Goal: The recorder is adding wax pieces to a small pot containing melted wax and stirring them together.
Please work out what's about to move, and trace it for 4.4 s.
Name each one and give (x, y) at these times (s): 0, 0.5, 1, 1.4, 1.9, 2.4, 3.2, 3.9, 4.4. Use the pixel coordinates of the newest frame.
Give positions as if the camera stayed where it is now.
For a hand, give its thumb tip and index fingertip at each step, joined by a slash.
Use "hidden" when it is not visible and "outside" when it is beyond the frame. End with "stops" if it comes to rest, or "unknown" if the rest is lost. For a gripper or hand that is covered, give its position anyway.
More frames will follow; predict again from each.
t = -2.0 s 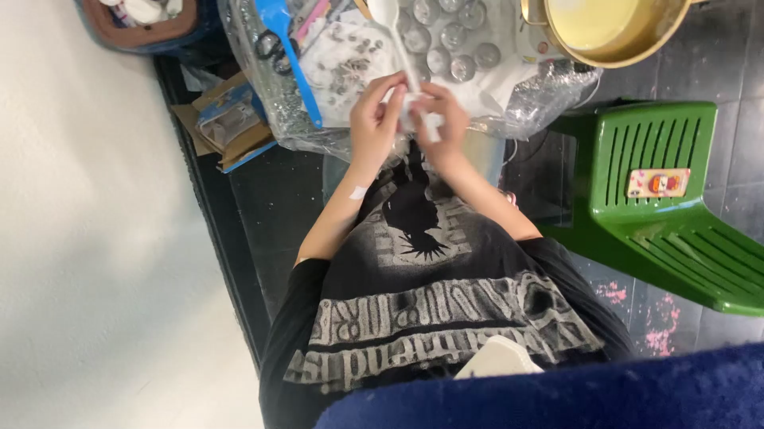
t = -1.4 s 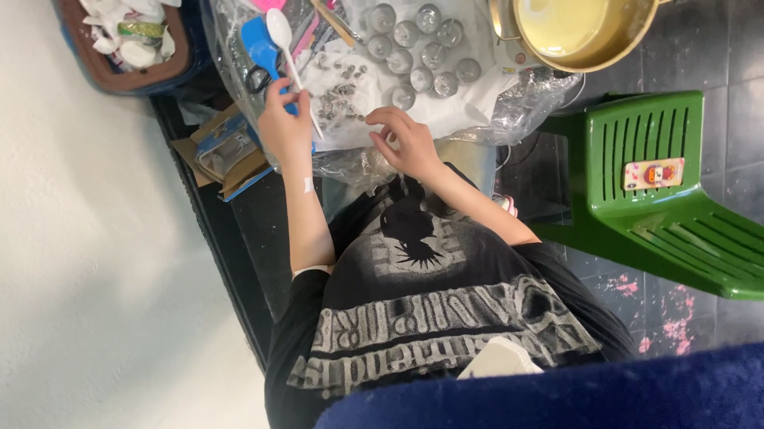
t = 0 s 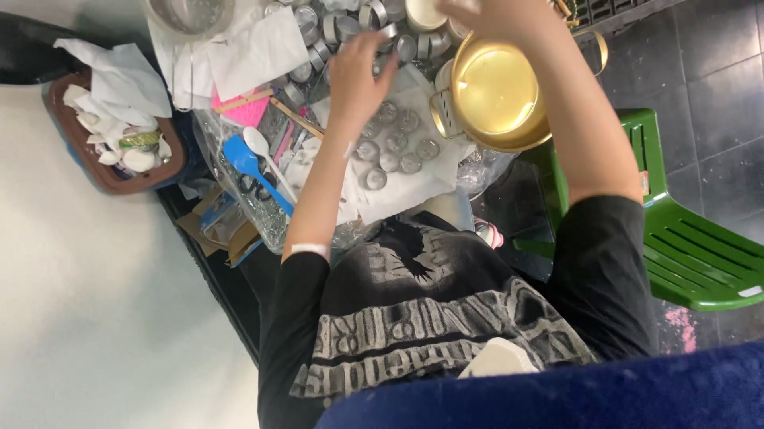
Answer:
white paper cup: hidden hidden (414, 34) (454, 60) (480, 65) (486, 62) (487, 65) (490, 58) (493, 54)
white wax pieces: hidden hidden (416, 30) (463, 57) (490, 65) (497, 65) (500, 69) (507, 69) (510, 55)
left hand: (394, 60)/(384, 40) (400, 17)/outside (425, 66)/(390, 9) (465, 88)/(443, 32) (482, 94)/(476, 39) (483, 93)/(489, 35) (476, 93)/(489, 39) (480, 87)/(492, 30) (487, 82)/(498, 26)

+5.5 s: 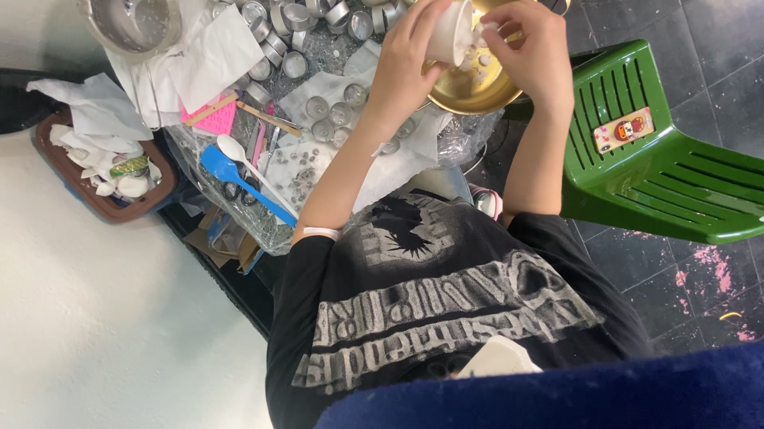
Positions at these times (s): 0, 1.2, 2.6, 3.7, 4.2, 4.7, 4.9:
white paper cup: (449, 32) (449, 29) (441, 28) (348, 6) hidden hidden hidden
left hand: (445, 66)/(446, 1) (451, 63)/(450, 4) (441, 58)/outside (365, 9)/outside unknown
right hand: (486, 36)/(489, 19) (456, 40)/(465, 18) (499, 47)/(510, 34) (503, 50)/(510, 42) (514, 52)/(516, 36) (516, 44)/(517, 37) (514, 46)/(529, 3)

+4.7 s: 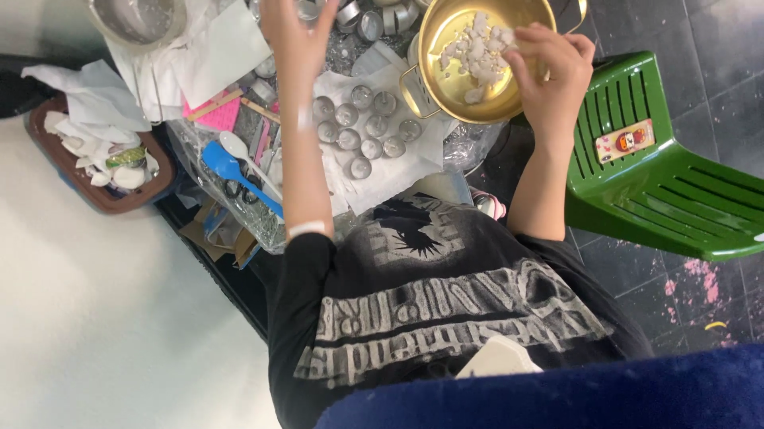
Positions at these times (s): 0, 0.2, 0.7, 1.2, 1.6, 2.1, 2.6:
blue spatula: (243, 180) (243, 180) (243, 180) (218, 163) (288, 136) (481, 104) (500, 66)
white wax pieces: (479, 55) (479, 55) (479, 55) (479, 55) (479, 55) (479, 55) (448, 53)
right hand: (514, 47)/(516, 40) (512, 49)/(529, 6) (492, 52)/(485, 30) (505, 58)/(505, 43) (458, 124)/(457, 118) (456, 131)/(466, 115) (524, 63)/(519, 59)

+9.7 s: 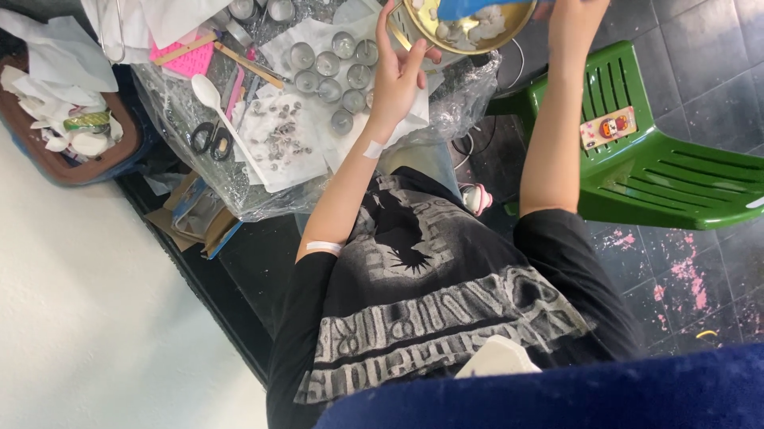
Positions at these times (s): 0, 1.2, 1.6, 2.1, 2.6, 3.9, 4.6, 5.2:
blue spatula: hidden (499, 8) outside (527, 16) (471, 5) (512, 23) (510, 39) (509, 4)
white wax pieces: hidden (468, 34) (466, 30) (459, 20) (444, 18) (477, 14) (487, 21) (486, 27)
left hand: (421, 45)/(391, 4) (417, 46)/(414, 35) (432, 68)/(417, 62) (435, 64)/(419, 60) (435, 63)/(421, 61) (436, 67)/(417, 64) stops

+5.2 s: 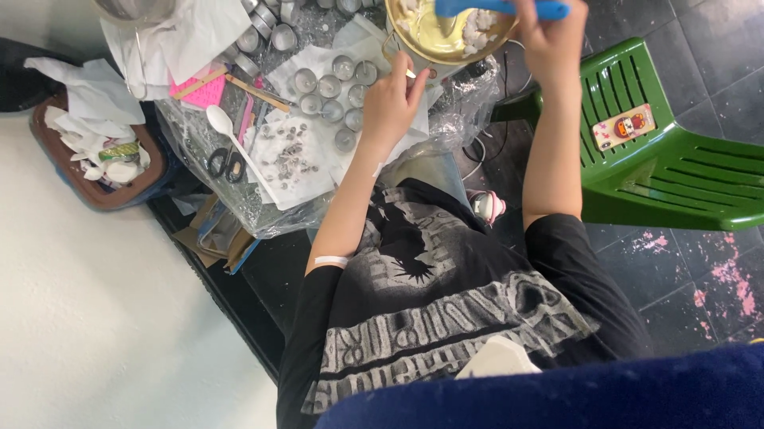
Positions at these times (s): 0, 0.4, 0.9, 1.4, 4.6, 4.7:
blue spatula: (495, 5) (481, 7) (462, 10) (477, 6) hidden hidden
white wax pieces: (475, 29) (464, 24) (449, 18) (454, 37) hidden hidden
left hand: (426, 72)/(408, 71) (429, 73)/(410, 69) (426, 74)/(409, 71) (426, 75)/(409, 71) (428, 72)/(395, 54) (431, 74)/(399, 59)

